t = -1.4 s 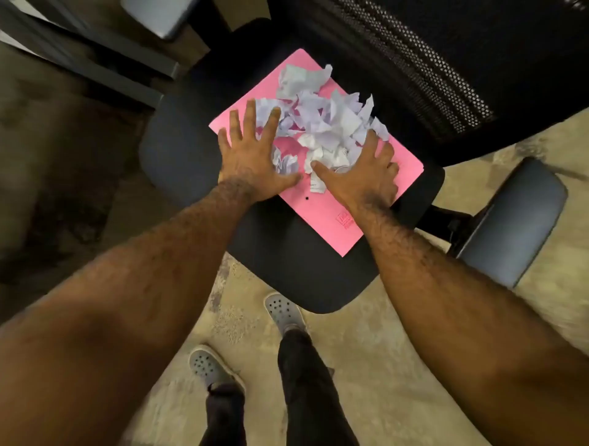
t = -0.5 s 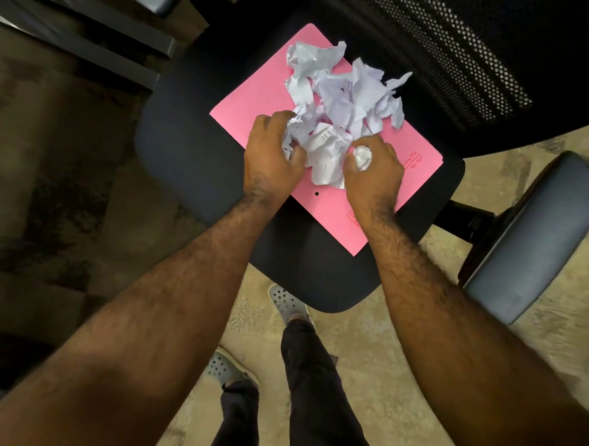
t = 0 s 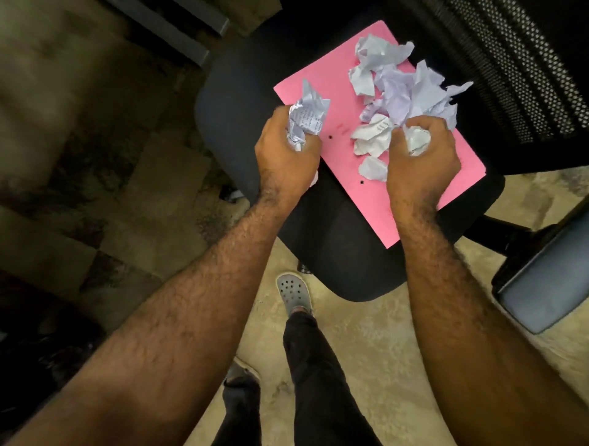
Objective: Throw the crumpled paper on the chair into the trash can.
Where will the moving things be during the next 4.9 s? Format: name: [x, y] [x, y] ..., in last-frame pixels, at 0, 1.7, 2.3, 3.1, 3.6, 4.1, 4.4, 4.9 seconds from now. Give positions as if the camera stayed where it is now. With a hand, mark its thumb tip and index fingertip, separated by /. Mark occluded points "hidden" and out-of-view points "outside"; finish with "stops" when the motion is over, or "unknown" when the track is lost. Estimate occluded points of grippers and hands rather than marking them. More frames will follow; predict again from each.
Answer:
crumpled printed paper scraps: [306, 115] [7, 431] hidden hidden hidden hidden hidden hidden
small crumpled white paper wad: [417, 140] outside hidden hidden hidden hidden hidden hidden
large crumpled white paper bunch: [377, 58] [377, 58] [377, 58] [377, 58] [377, 58] [377, 58] [377, 70] [361, 90]
crumpled lavender-white paper bunch: [426, 95] [426, 95] [426, 95] [426, 95] [426, 95] [426, 95] [408, 100] [416, 111]
left hand: [311, 132]/[300, 116] outside outside [164, 270]/[132, 227] [344, 187]/[334, 114] [392, 132]/[402, 53] [380, 124]/[382, 76] [355, 108]/[355, 90]
right hand: [398, 130]/[409, 124] outside outside [161, 246]/[179, 212] [388, 144]/[448, 114] [394, 92]/[423, 63] [384, 114]/[403, 87] [411, 119]/[417, 99]

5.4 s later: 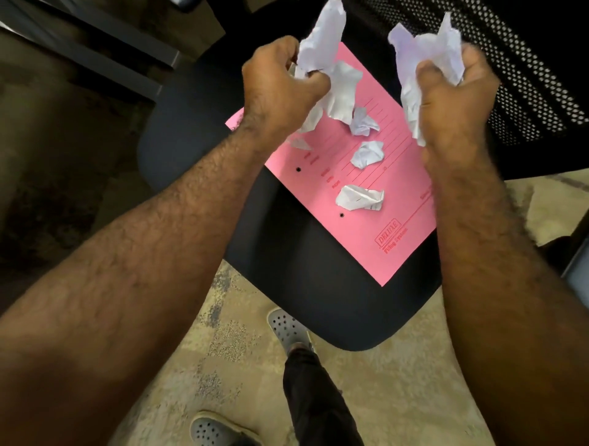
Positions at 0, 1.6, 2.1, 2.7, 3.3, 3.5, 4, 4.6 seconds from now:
large crumpled white paper bunch: [327, 71] outside hidden hidden hidden hidden hidden hidden
crumpled lavender-white paper bunch: [428, 66] outside hidden hidden hidden hidden hidden hidden
left hand: [324, 75]/[311, 72] outside unknown
right hand: [422, 68]/[431, 50] outside unknown

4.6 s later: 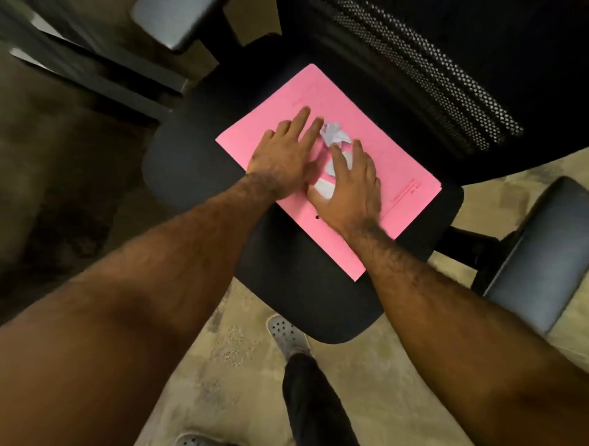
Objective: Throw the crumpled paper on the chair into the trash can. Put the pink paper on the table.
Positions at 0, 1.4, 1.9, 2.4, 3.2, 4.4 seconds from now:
small crumpled white paper scraps: [333, 134] [38, 400] outside outside hidden hidden
folded white paper scraps: [325, 188] [81, 329] outside outside hidden hidden
left hand: [321, 159]/[317, 116] [2, 402]/[24, 406] outside outside outside [214, 310]/[184, 269]
right hand: [306, 188]/[337, 147] [61, 303]/[66, 331] outside outside outside [260, 246]/[277, 237]

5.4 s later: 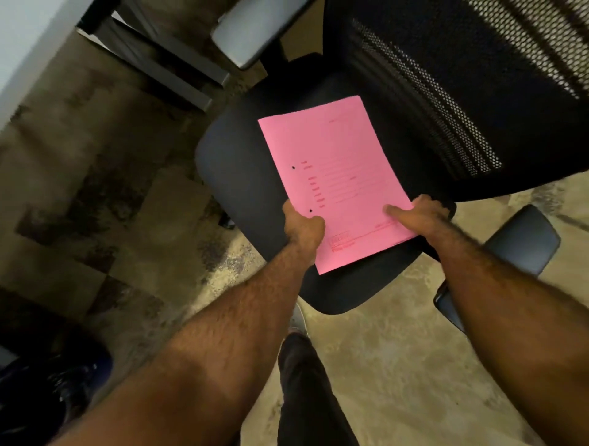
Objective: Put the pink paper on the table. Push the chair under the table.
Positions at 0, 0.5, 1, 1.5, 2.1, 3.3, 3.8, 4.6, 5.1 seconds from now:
pink paper folder: [335, 182] [254, 211] outside outside outside outside outside stops
left hand: [313, 220]/[302, 201] [190, 267]/[183, 220] outside outside outside outside outside unknown
right hand: [386, 208]/[420, 206] [330, 266]/[341, 254] outside outside outside outside outside unknown

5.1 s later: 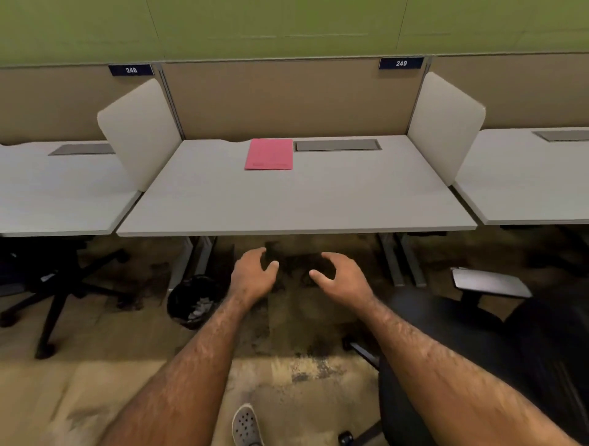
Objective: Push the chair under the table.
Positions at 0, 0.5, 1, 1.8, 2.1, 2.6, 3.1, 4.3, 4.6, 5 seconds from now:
black mesh office chair: [497, 359] [497, 359] [497, 359] [497, 359] outside outside outside outside outside outside
left hand: [276, 261]/[262, 248] [315, 318]/[296, 290] outside/[335, 395] outside outside outside outside outside outside outside
right hand: [311, 270]/[324, 253] [360, 327]/[371, 304] outside/[458, 430] outside outside outside outside outside outside outside

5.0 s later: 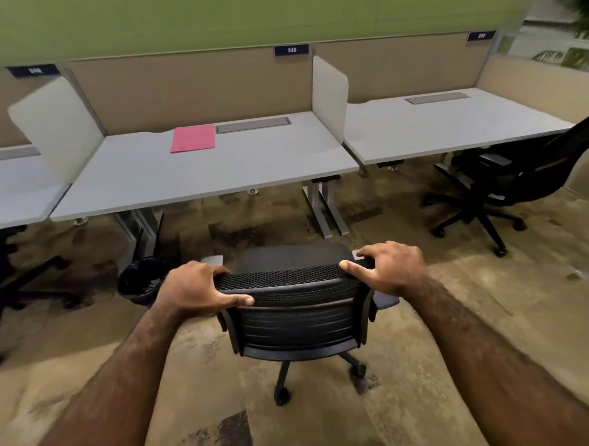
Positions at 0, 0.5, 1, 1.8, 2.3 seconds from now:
black mesh office chair: [294, 313] [248, 291] [227, 251] [218, 225] [216, 218]
left hand: [250, 297]/[231, 275] [168, 229]/[156, 245] [154, 185]/[141, 204] [143, 155]/[140, 171] [139, 153]/[137, 166]
right hand: [345, 263]/[357, 251] [268, 221]/[290, 229] [238, 174]/[261, 187] [222, 143]/[240, 153] [217, 139]/[232, 149]

